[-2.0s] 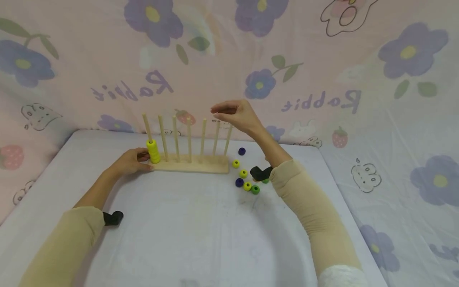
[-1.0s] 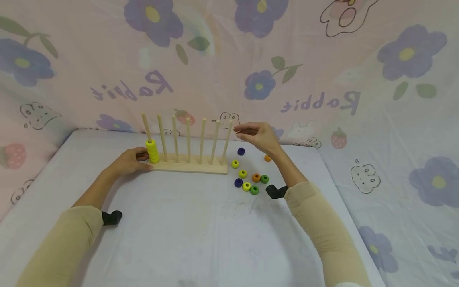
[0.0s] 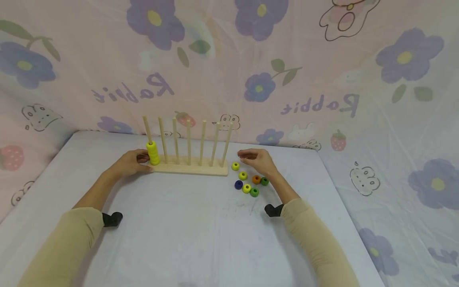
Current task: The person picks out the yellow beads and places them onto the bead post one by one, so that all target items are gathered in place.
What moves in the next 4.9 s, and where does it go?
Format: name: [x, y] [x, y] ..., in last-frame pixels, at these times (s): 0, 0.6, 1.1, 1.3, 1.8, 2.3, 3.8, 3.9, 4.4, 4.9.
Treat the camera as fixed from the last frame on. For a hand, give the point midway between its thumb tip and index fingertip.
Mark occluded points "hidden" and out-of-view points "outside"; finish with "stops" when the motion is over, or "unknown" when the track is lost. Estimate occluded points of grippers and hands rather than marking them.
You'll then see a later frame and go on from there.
yellow bead: [235, 166] [235, 166] [235, 166] [235, 166] [234, 165] [236, 157] [239, 128] [239, 126] [233, 115] [216, 108]
right hand: [241, 157] [239, 163] [237, 165] [236, 165] [236, 163] [238, 158] [241, 127] [241, 125] [234, 115] [218, 108]

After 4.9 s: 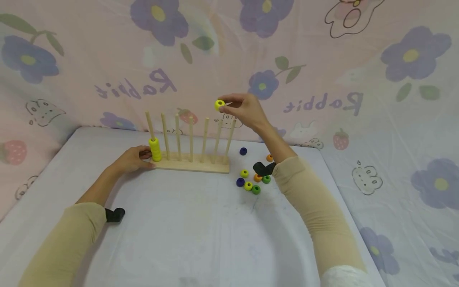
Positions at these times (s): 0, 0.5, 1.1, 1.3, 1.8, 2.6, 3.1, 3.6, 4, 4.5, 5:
yellow bead: [219, 104] [201, 103] [175, 104] [168, 104] [157, 105] [146, 107] [147, 112] [147, 114] [153, 136] stops
right hand: [220, 105] [201, 102] [174, 102] [168, 103] [157, 104] [146, 106] [145, 111] [146, 113] [149, 108] [158, 102] [184, 102]

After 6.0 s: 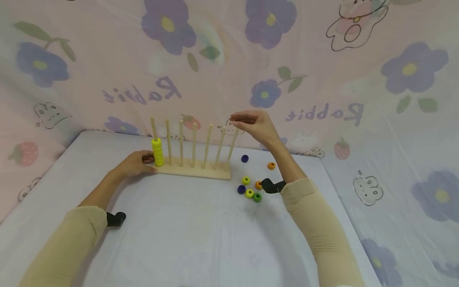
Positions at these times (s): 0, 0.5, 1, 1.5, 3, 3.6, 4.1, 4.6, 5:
yellow bead: [246, 181] [246, 181] [246, 181] [246, 181] [246, 179] [245, 174] [246, 167] [246, 158] [246, 150]
right hand: [234, 120] [246, 133] [254, 150] [254, 168] [248, 180] [246, 175] [247, 167] [247, 158] [247, 150]

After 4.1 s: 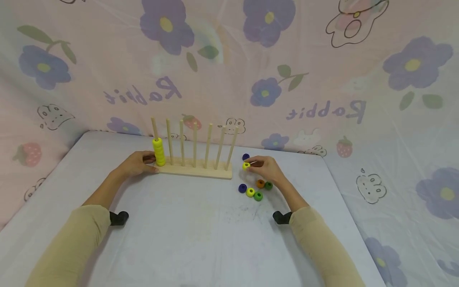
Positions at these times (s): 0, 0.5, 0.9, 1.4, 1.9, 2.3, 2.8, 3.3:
yellow bead: [246, 166] [246, 157] [246, 149] [247, 136] [242, 125] [234, 115] [220, 112] [205, 109]
right hand: [248, 166] [248, 156] [247, 149] [248, 135] [244, 124] [236, 115] [221, 111] [204, 108]

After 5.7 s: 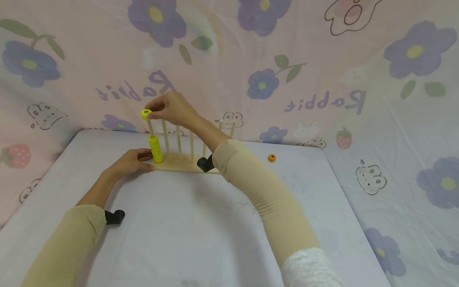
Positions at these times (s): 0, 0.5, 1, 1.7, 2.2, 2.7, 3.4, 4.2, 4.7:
yellow bead: [146, 114] [152, 133] stops
right hand: [145, 113] [147, 111] [150, 106] [177, 112] [195, 123] [218, 134] [239, 157] [254, 178] [256, 186]

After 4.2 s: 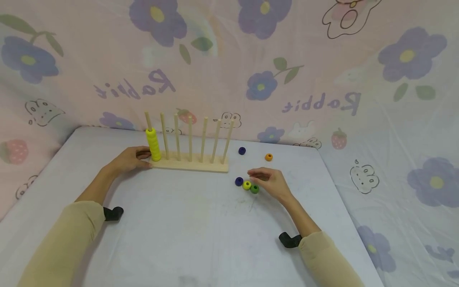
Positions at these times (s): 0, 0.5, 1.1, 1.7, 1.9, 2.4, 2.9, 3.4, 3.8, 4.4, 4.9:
yellow bead: [247, 185] [247, 185] [247, 185] [247, 186] [247, 186] [248, 178] [248, 167] [244, 155] [244, 144] [240, 130] [227, 119]
right hand: [252, 177] [253, 185] [250, 186] [248, 186] [247, 186] [249, 178] [249, 167] [245, 156] [244, 144] [241, 129] [228, 119]

